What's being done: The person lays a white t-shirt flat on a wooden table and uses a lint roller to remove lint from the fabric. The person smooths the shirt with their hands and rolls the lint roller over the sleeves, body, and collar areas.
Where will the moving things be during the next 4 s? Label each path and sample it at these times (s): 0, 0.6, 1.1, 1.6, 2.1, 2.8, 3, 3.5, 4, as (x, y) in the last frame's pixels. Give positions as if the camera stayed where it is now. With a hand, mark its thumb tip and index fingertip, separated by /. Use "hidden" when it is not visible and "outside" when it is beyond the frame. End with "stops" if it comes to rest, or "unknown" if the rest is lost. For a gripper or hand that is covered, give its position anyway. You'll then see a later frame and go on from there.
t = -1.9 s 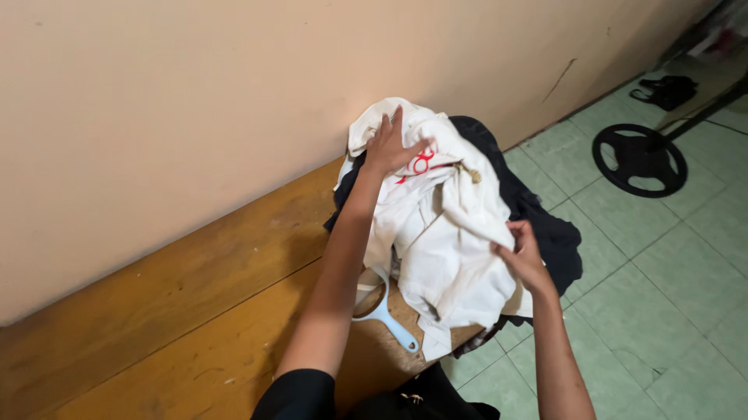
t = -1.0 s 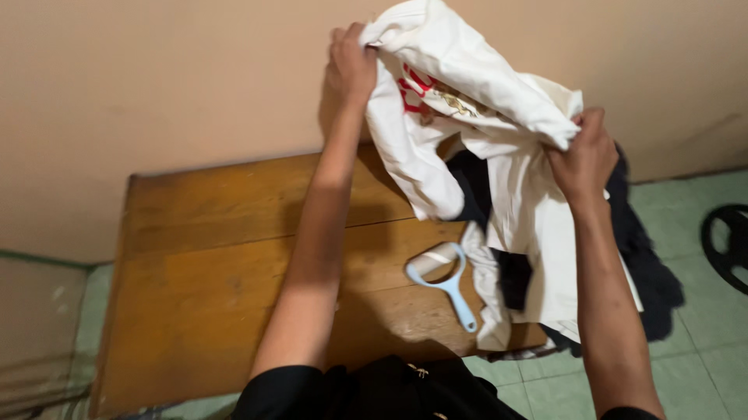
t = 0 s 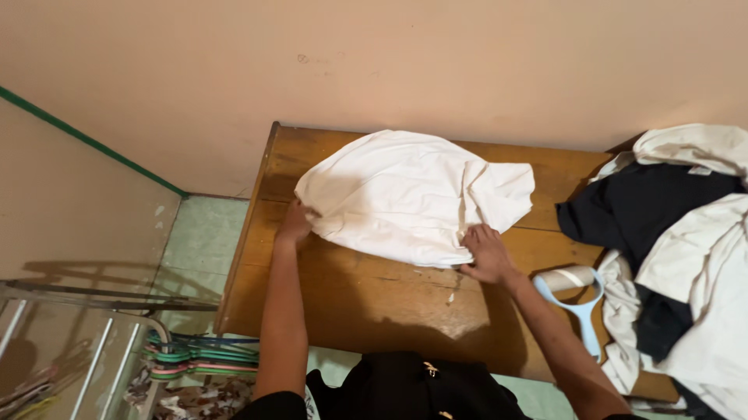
white t-shirt with red print: (403, 196) (403, 200) (402, 199) (417, 224) (413, 226) (408, 232) (407, 237) (398, 248) (402, 237)
left hand: (309, 223)/(320, 214) (368, 228)/(368, 209) (401, 268)/(406, 248) (360, 249)/(363, 251) (374, 214)/(354, 191) (359, 245)/(340, 218) (340, 192)/(326, 174) (345, 176)/(332, 164) (290, 138)/(276, 144)
right hand: (460, 267)/(463, 242) (423, 277)/(424, 270) (473, 206)/(477, 194) (533, 288)/(556, 280) (453, 223)/(463, 202) (449, 260)/(465, 239) (470, 209)/(481, 193) (463, 208)/(474, 186) (474, 197)/(488, 176)

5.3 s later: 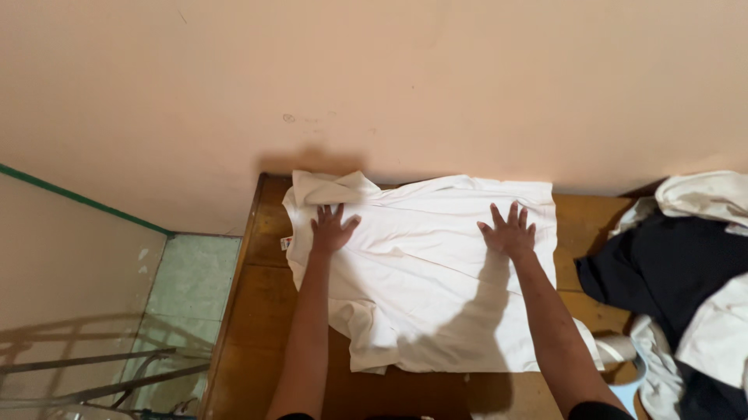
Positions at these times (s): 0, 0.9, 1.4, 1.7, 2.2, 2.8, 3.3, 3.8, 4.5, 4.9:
white t-shirt with red print: (423, 266) (428, 228) (430, 227) (426, 242) (423, 241) (421, 219) (428, 214) (428, 204) (432, 206) (448, 205)
left hand: (360, 220)/(341, 202) (369, 232)/(343, 184) (359, 282)/(355, 250) (302, 315)/(310, 277) (346, 255)/(334, 228) (366, 212)/(349, 189) (359, 244)/(345, 222) (366, 211)/(352, 191) (368, 256)/(337, 227) (452, 267)/(450, 239)
right hand: (479, 224)/(493, 205) (482, 206)/(495, 187) (488, 262)/(505, 238) (493, 286)/(513, 262) (500, 249)/(516, 230) (486, 199)/(498, 181) (490, 250)/(503, 226) (486, 217)/(501, 197) (492, 241)/(508, 218) (555, 281)/(587, 265)

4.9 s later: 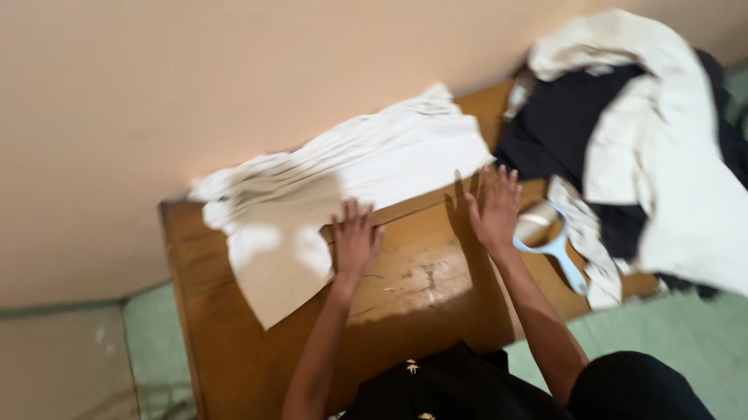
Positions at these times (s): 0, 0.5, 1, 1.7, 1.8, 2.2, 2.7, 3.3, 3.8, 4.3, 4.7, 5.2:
white t-shirt with red print: (345, 175) (345, 175) (345, 175) (319, 184) (318, 185) (313, 188) (316, 185) (314, 186) (313, 186) (319, 191) stops
light blue lint roller: (545, 237) (542, 224) (337, 213) (286, 256) (296, 263) (283, 267) (257, 268) (280, 261) (275, 259) (288, 259) (254, 266) (311, 254)
left hand: (382, 227)/(369, 203) (422, 243)/(419, 214) (281, 279)/(253, 266) (270, 297)/(246, 286) (268, 299)/(242, 288) (256, 310)/(233, 295) (258, 308)/(229, 296) (255, 308)/(231, 294) stops
right hand: (471, 195)/(490, 168) (554, 232)/(562, 241) (356, 207)/(370, 201) (307, 261)/(318, 247) (315, 265)/(323, 248) (298, 272)/(309, 250) (275, 273)/(286, 243) (293, 266)/(310, 244) (290, 262)/(300, 239) (295, 264)/(317, 240) (267, 270)/(282, 244) (325, 257)/(339, 233)

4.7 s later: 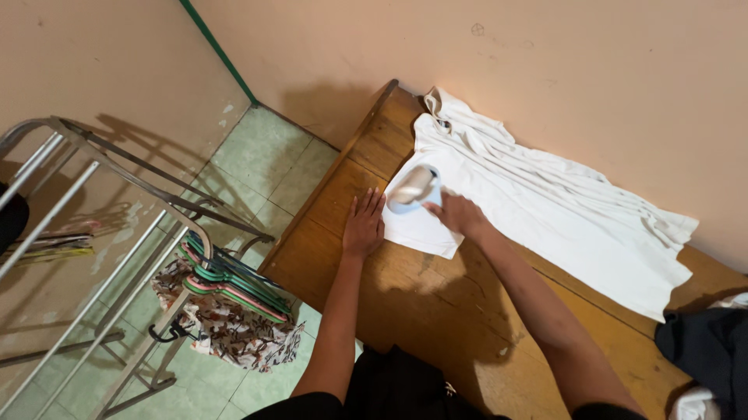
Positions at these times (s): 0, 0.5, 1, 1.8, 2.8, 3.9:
light blue lint roller: (416, 191) (464, 232) (411, 188) (432, 204) (447, 213) (434, 203)
right hand: (425, 205)/(445, 201) (475, 246)/(495, 242) (415, 197)/(441, 202) (437, 213)/(463, 223) (451, 222)/(476, 221) (438, 214)/(460, 203)

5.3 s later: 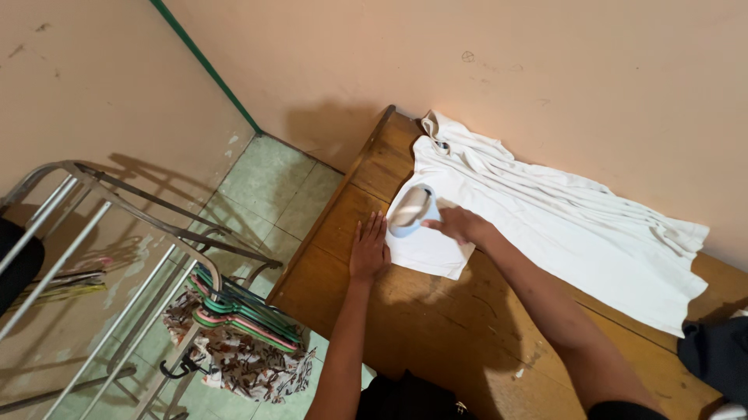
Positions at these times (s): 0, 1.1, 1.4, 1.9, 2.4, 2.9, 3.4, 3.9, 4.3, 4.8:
white t-shirt with red print: (538, 226) (535, 227) (533, 224) (535, 227) (536, 229) (548, 227) (539, 238) (533, 242) stops
light blue lint roller: (415, 212) (420, 218) (469, 248) (427, 221) (446, 235) (514, 260) (617, 285) (591, 302) (588, 317) (653, 383)
left hand: (383, 244)/(383, 217) (381, 245)/(381, 217) (381, 244)/(382, 219) (381, 245)/(383, 219) (381, 247)/(383, 221) (387, 239)/(388, 217) (466, 246)/(456, 217) (459, 253)/(453, 227) (452, 259)/(445, 232) (559, 335)/(575, 309)
right hand: (420, 223)/(442, 218) (428, 231)/(438, 225) (479, 264)/(485, 248) (430, 232)/(454, 236) (454, 250)/(467, 249) (513, 292)/(518, 287) (611, 309)/(623, 299) (592, 327)/(616, 316) (588, 343)/(607, 330) (631, 400)/(670, 409)

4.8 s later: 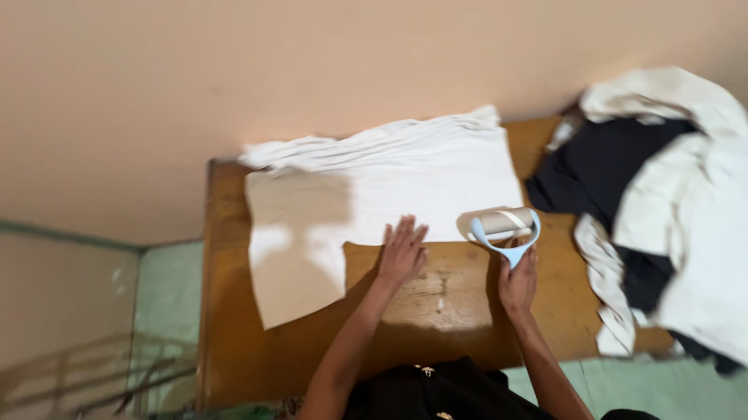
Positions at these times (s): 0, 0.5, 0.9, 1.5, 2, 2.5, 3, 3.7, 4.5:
white t-shirt with red print: (376, 196) (376, 196) (376, 196) (383, 200) (384, 204) (394, 219) (387, 234) (393, 246) (363, 261)
light blue lint roller: (507, 233) (564, 278) (560, 275) (568, 280) stops
left hand: (428, 249)/(427, 222) (474, 276)/(482, 252) (434, 243)/(435, 223) (337, 246)/(315, 233) (330, 251)/(312, 234) (311, 247)/(301, 230) (340, 249)/(316, 236) (336, 255)/(313, 238) (307, 239)/(287, 222)
right hand: (504, 256)/(530, 242) (553, 297)/(576, 297) (548, 294)/(594, 283) (409, 184)/(398, 164) (410, 198)/(404, 180) (396, 259)/(402, 236) (384, 208)/(376, 187) (407, 211)/(419, 183) (396, 238)/(406, 215)

